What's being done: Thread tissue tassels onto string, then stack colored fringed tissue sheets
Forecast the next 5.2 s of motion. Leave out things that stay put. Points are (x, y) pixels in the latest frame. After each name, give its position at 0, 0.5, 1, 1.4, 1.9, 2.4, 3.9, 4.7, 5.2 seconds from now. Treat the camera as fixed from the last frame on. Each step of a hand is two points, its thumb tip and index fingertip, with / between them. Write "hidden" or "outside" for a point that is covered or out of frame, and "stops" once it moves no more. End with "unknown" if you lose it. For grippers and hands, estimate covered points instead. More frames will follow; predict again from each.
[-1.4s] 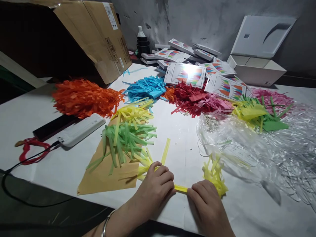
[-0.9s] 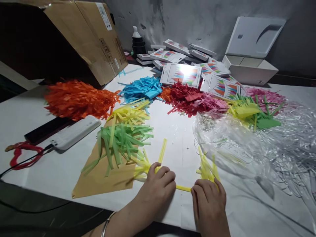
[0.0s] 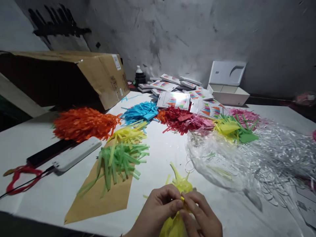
yellow tissue tassel: (181, 201) (196, 188) (234, 188) (230, 187) (232, 191) (197, 209) (180, 229) (181, 224) (181, 226)
left hand: (184, 202)/(179, 208) (200, 191)/(203, 200) (215, 157)/(219, 160) (213, 160)/(216, 162) (217, 173)/(212, 170) (183, 192)/(184, 195) (182, 210)/(183, 215) (184, 205)/(182, 214) (183, 208)/(185, 214)
right hand: (186, 209)/(181, 196) (204, 200)/(194, 196) (228, 162)/(225, 171) (225, 166)/(223, 175) (227, 166)/(224, 174) (198, 208)/(194, 214) (186, 216)/(186, 228) (184, 214)/(181, 222) (185, 213)/(184, 224)

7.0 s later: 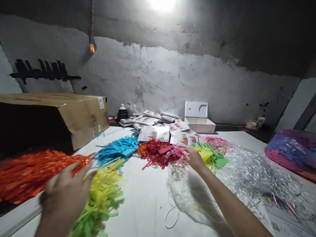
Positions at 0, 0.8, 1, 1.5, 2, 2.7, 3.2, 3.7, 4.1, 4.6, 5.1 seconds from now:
stack of pink fringed tissue sheets: (178, 155) (178, 138) (171, 126) (149, 220) outside hidden hidden (142, 220) (143, 226) outside outside
left hand: (90, 168)/(97, 168) (173, 121)/(172, 123) (163, 108)/(164, 115) (158, 192)/(158, 205) (153, 218)/(156, 207) unknown
right hand: (180, 155)/(180, 150) (196, 153)/(196, 149) (196, 152)/(196, 148) (161, 209)/(152, 191) (168, 228)/(162, 217) (181, 172)/(182, 169) (173, 172)/(174, 167) (150, 230)/(148, 236) (158, 233)/outside (165, 236)/(156, 234) (164, 236)/outside

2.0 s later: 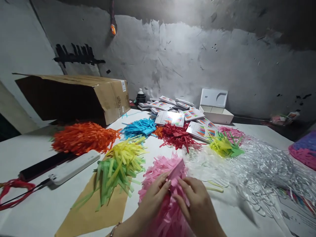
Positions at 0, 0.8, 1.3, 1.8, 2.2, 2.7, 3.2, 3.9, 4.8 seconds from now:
stack of pink fringed tissue sheets: (167, 194) hidden hidden (163, 180) (164, 185) (165, 192) stops
right hand: (184, 190)/(179, 182) (194, 154)/(195, 152) (186, 153)/(187, 149) (170, 188)/(167, 192) (175, 192)/(175, 198) (182, 194)/(175, 191) (180, 194)/(178, 198) (182, 193)/(181, 199) (187, 186)/(185, 194)

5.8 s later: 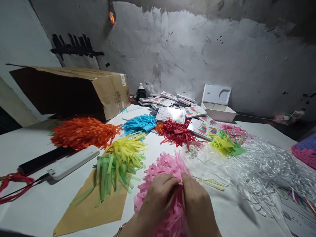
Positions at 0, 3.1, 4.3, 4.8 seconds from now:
stack of pink fringed tissue sheets: (165, 189) (203, 129) (203, 133) (203, 133)
single pink fringed tissue sheet: hidden (225, 161) (195, 198) (191, 201)
left hand: (175, 185)/(181, 183) (201, 134)/(201, 133) (199, 182)/(192, 183) (190, 185)/(203, 206)
right hand: (188, 188)/(179, 175) (238, 159)/(234, 157) (221, 194)/(209, 180) (217, 198)/(202, 182)

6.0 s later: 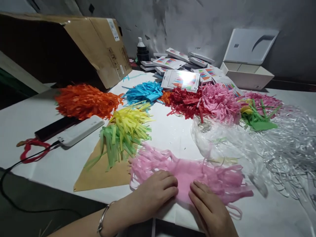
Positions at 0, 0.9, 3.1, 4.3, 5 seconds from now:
left hand: (176, 194)/(179, 195) (178, 195)/(184, 196) (177, 166)/(173, 174) (165, 180)/(171, 184) (170, 186)/(177, 184)

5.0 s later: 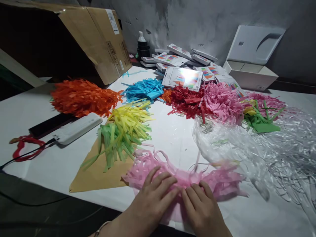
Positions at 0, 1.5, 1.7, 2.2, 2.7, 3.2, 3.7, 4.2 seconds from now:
single pink fringed tissue sheet: (183, 183) (184, 191) (186, 191) (182, 192) (187, 194) (189, 192) (202, 175) (225, 170)
left hand: (170, 190)/(178, 187) (174, 183)/(174, 189) (174, 180)/(173, 184) (178, 184)/(179, 190) unknown
right hand: (190, 198)/(179, 191) (200, 195)/(194, 194) (201, 190)/(197, 191) (188, 190)/(181, 193) (200, 199)/(194, 199) (193, 195)/(187, 193) (228, 179)/(222, 178) (297, 192)/(277, 185)

